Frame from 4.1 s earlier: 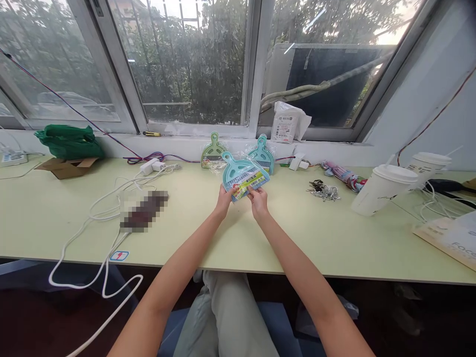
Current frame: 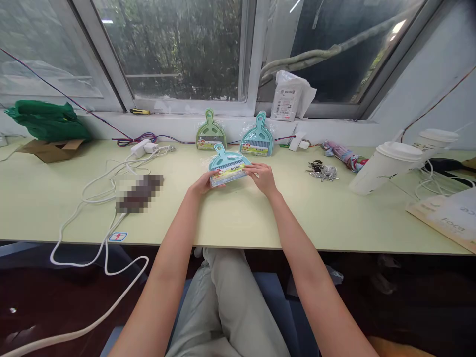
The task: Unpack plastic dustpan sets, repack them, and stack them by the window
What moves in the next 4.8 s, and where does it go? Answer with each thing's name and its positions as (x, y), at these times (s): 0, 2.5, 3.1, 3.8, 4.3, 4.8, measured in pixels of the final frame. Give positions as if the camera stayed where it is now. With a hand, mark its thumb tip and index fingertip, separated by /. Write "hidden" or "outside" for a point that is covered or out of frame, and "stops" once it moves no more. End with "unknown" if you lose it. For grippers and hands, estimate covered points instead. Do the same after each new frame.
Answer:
packaged teal dustpan set: (228, 167) (208, 136) stops
packaged teal dustpan set: hidden hidden hidden (261, 141) (261, 141) (255, 158)
teal plastic dustpan: (257, 138) (255, 136) (255, 139) (234, 164) (233, 161) (222, 158)
small teal hand brush: (257, 137) (254, 134) (255, 136) (233, 162) (232, 160) (221, 157)
colorful paper label: (256, 150) (246, 138) (250, 143) (239, 172) (239, 169) (229, 162)
clear plastic bag: (257, 140) (253, 135) (254, 138) (234, 166) (233, 163) (223, 160)
left hand: (221, 171)/(224, 171) (199, 139)/(184, 133) (205, 151)/(203, 145) (226, 165)/(224, 163) (225, 164)/(219, 158) (214, 164)/(210, 158)
right hand: (247, 171)/(242, 169) (239, 139)/(245, 128) (269, 144)/(269, 144) (249, 170)/(248, 172) (245, 170)/(244, 174) (258, 165)/(258, 163)

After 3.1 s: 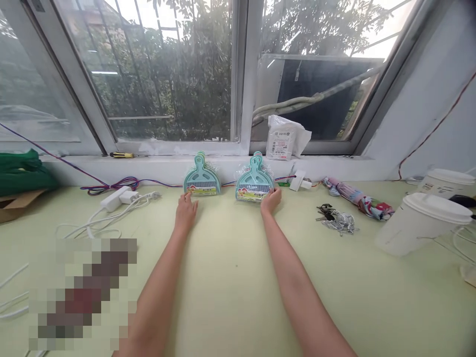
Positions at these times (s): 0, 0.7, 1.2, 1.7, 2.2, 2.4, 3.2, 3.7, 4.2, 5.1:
packaged teal dustpan set: hidden (271, 205) (271, 205) (263, 224) (257, 221) (254, 211) (257, 180) stops
teal plastic dustpan: (254, 182) (235, 228) (233, 224) (219, 217) (204, 210) (204, 211) (216, 217) stops
small teal hand brush: (254, 180) (234, 226) (232, 222) (217, 216) (202, 209) (202, 210) (215, 215) stops
colorful paper label: (252, 195) (239, 239) (241, 233) (227, 224) (213, 214) (213, 214) (225, 223) stops
clear plastic bag: (254, 182) (234, 227) (232, 223) (220, 216) (206, 209) (206, 210) (220, 219) stops
left hand: (197, 202)/(194, 194) (223, 227)/(221, 221) (223, 228)/(215, 215) (208, 225)/(203, 215) (197, 219)/(190, 213) (198, 218)/(190, 213) (209, 219)/(200, 213) stops
right hand: (272, 189)/(271, 189) (255, 235)/(254, 236) (250, 233)/(247, 236) (265, 224)/(265, 220) (267, 229)/(273, 222) (267, 220)/(274, 210) (268, 191)/(276, 186) (268, 189)/(275, 186) (269, 189)/(280, 180) (259, 201)/(252, 194)

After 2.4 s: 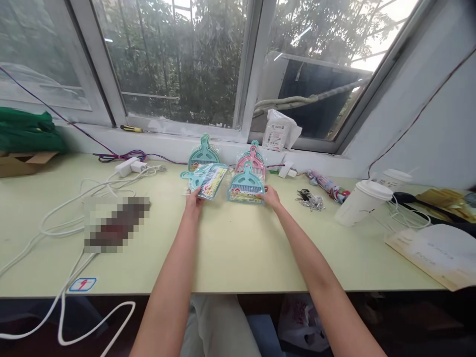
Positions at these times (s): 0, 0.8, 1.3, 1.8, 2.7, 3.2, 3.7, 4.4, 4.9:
packaged teal dustpan set: (247, 185) (252, 163) stops
teal plastic dustpan: (207, 179) (217, 186) (217, 185) (217, 186) (216, 186) (219, 187) (233, 191) (246, 190) (231, 197)
small teal hand brush: (206, 178) (216, 185) (215, 184) (216, 185) (215, 184) (217, 185) (232, 190) (245, 189) (230, 196)
colorful paper label: (214, 183) (223, 193) (222, 193) (223, 194) (222, 192) (225, 193) (235, 199) (250, 195) (239, 200)
clear plastic bag: (208, 181) (219, 191) (218, 191) (219, 192) (218, 190) (219, 190) (230, 195) (177, 179) (165, 183)
left hand: (202, 186)/(195, 182) (211, 187)/(203, 183) (211, 188)/(203, 183) (212, 187)/(203, 183) (210, 187)/(202, 183) (213, 189)/(206, 184) (225, 193)/(219, 187) (173, 185)/(174, 186) (223, 193)/(222, 192)
right hand: (257, 195)/(263, 188) (260, 174)/(267, 171) (260, 173)/(266, 171) (261, 172)/(271, 166) (252, 179)/(247, 173) (232, 201)/(230, 205) (241, 195)/(245, 194) (254, 196)/(258, 193) (241, 203)/(241, 203)

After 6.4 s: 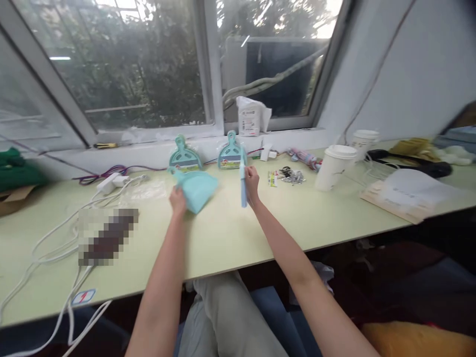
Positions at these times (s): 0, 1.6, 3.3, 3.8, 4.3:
teal plastic dustpan: (197, 189) (200, 201) stops

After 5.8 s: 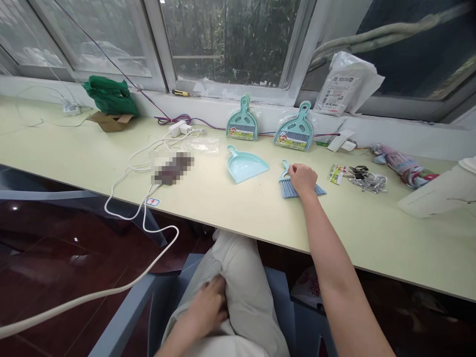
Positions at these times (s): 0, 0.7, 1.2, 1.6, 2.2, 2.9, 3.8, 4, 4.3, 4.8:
teal plastic dustpan: (246, 166) (246, 166) (246, 166) (246, 166) (246, 166) (246, 166) (276, 175) (275, 177) (274, 176) (278, 170)
small teal hand brush: (292, 184) (294, 183) (294, 184) (295, 182) (292, 185) (288, 182) (274, 176) (274, 178) (273, 178) (274, 174)
left hand: (221, 308)/(224, 302) (213, 293)/(218, 283) (223, 277)/(224, 260) (215, 293)/(220, 284) (215, 292)/(221, 274) (251, 226)/(263, 208) (254, 172)/(265, 161) (255, 174)/(262, 176) (256, 176)/(259, 179) (268, 165)/(267, 163)
right hand: (292, 166)/(291, 172) (291, 164)/(293, 170) (291, 165)/(292, 171) (295, 170)/(300, 172) (286, 175)/(290, 173) (285, 174)/(286, 173) (267, 173)/(267, 172) (264, 174)/(264, 173) (265, 176)/(264, 173) (278, 158)/(279, 152)

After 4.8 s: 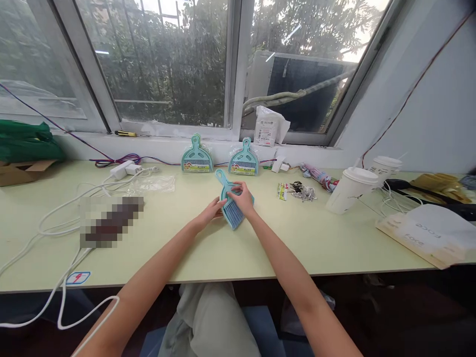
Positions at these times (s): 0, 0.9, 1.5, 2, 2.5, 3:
teal plastic dustpan: (236, 201) (208, 192) (210, 193) (212, 194) (209, 194) (216, 195)
small teal hand brush: (234, 205) (208, 194) (210, 195) (212, 196) (209, 196) (214, 200)
colorful paper label: (283, 191) (234, 200) (239, 198) (226, 195) (231, 193) (217, 201)
left hand: (226, 199)/(226, 196) (203, 193)/(200, 191) (206, 194)/(202, 191) (208, 193)/(206, 191) (207, 194)/(204, 192) (210, 193)/(211, 193)
right hand: (234, 189)/(234, 184) (243, 199)/(237, 200) (240, 201)/(238, 197) (225, 196)/(221, 192) (232, 192)/(231, 187) (215, 204)/(212, 192)

